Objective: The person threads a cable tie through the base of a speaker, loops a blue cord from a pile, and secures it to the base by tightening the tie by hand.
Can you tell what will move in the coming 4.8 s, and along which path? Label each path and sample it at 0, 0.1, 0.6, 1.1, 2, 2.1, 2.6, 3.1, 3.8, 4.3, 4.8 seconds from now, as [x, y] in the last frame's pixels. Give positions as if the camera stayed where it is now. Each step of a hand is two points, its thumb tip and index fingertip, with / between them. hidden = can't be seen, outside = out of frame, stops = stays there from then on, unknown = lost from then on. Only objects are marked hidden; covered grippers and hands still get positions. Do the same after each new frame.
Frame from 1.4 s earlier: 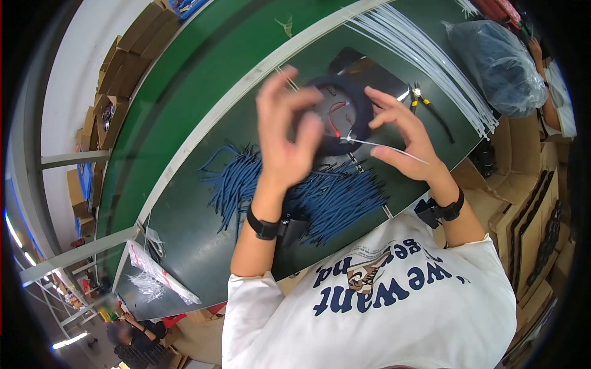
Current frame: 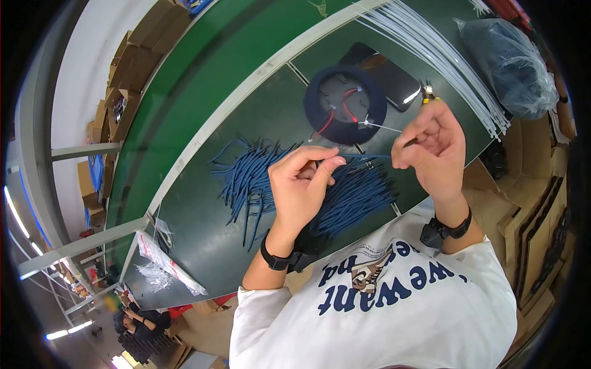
round navy fabric speaker: [345, 104] [345, 104] [345, 104] [345, 104] [351, 109] [354, 119] [356, 112] [346, 105] [342, 103] [338, 104] [326, 100]
short blue cord: [364, 157] [362, 154] [382, 160] [368, 140] [396, 132] [402, 135] [394, 137] [387, 139] [389, 138] [386, 141] [373, 122]
left hand: [335, 160]/[335, 148] [332, 158]/[334, 143] [383, 170]/[387, 153] [342, 145]/[342, 133] [343, 166]/[321, 90] [347, 171]/[333, 97] [351, 142]/[358, 122] [343, 132]/[353, 135] [347, 132]/[351, 133] [346, 130]/[353, 134] [336, 127]/[336, 122]
right hand: [409, 152]/[407, 116] [390, 155]/[393, 118] [415, 141]/[398, 102] [404, 156]/[406, 135] [382, 134]/[377, 123] [386, 135]/[381, 124] [381, 149]/[381, 143] [373, 141]/[371, 138] [372, 138]/[367, 130] [371, 138]/[371, 131] [368, 148]/[367, 134]

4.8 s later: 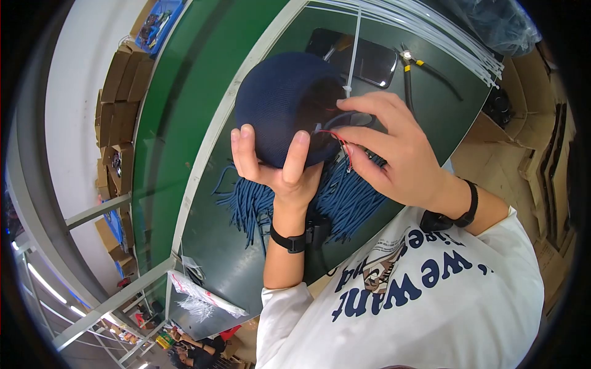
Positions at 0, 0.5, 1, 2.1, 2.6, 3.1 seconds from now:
round navy fabric speaker: [293, 109] [294, 108] [293, 110] [289, 112] [288, 114] [283, 117]
left hand: [317, 130]/[304, 134] [314, 134]/[306, 135] [313, 134]/[302, 138] [315, 132]/[294, 141] [316, 136]/[288, 148] [307, 139]/[312, 154]
right hand: [352, 147]/[346, 133] [350, 156]/[342, 132] [350, 161]/[342, 135] [352, 152]/[338, 136] [361, 154]/[331, 142] [367, 154]/[352, 139]

